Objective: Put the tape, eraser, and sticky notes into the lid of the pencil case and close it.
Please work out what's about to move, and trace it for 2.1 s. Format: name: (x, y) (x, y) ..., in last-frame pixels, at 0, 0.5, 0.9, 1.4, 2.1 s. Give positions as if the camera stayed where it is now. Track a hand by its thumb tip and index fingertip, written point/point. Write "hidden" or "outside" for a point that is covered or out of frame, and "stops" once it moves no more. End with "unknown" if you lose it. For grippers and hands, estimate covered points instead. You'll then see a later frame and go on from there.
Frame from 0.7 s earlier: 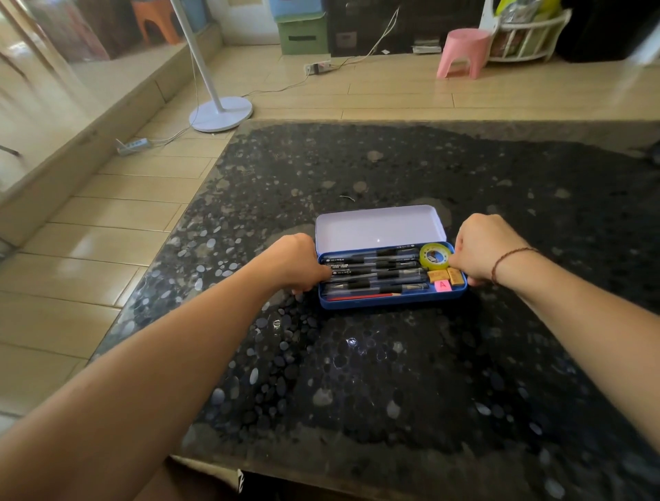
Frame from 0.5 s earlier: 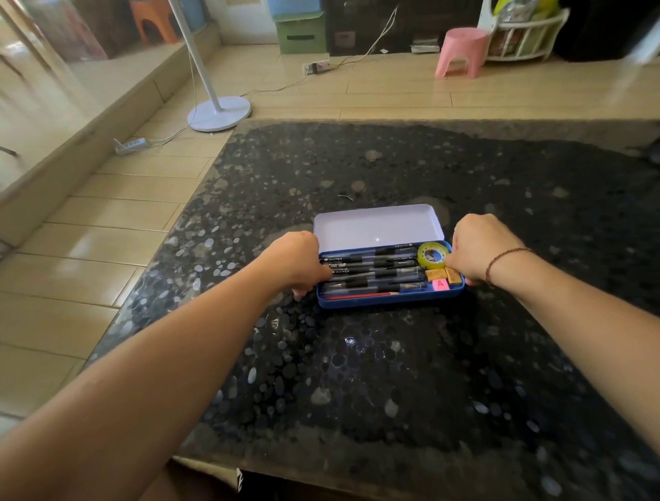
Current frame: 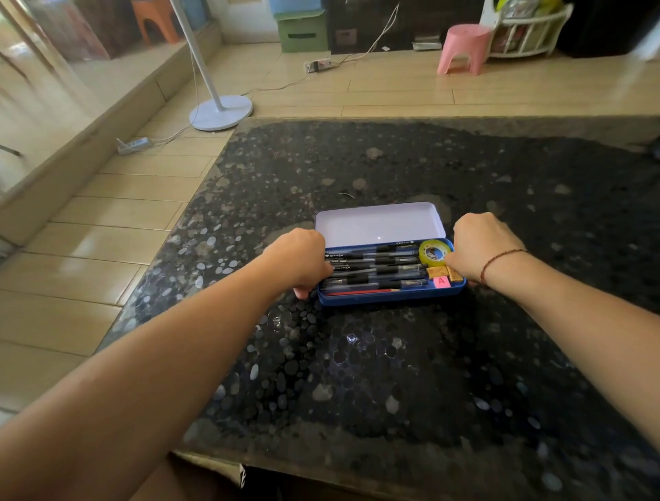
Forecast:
left hand: (313, 274)/(304, 280) (330, 270)/(312, 262) (346, 289)/(327, 242) (291, 223)/(312, 232) (341, 290)/(329, 259)
right hand: (443, 258)/(457, 247) (452, 252)/(442, 225) (450, 258)/(437, 234) (493, 213)/(474, 216) (442, 298)/(452, 273)

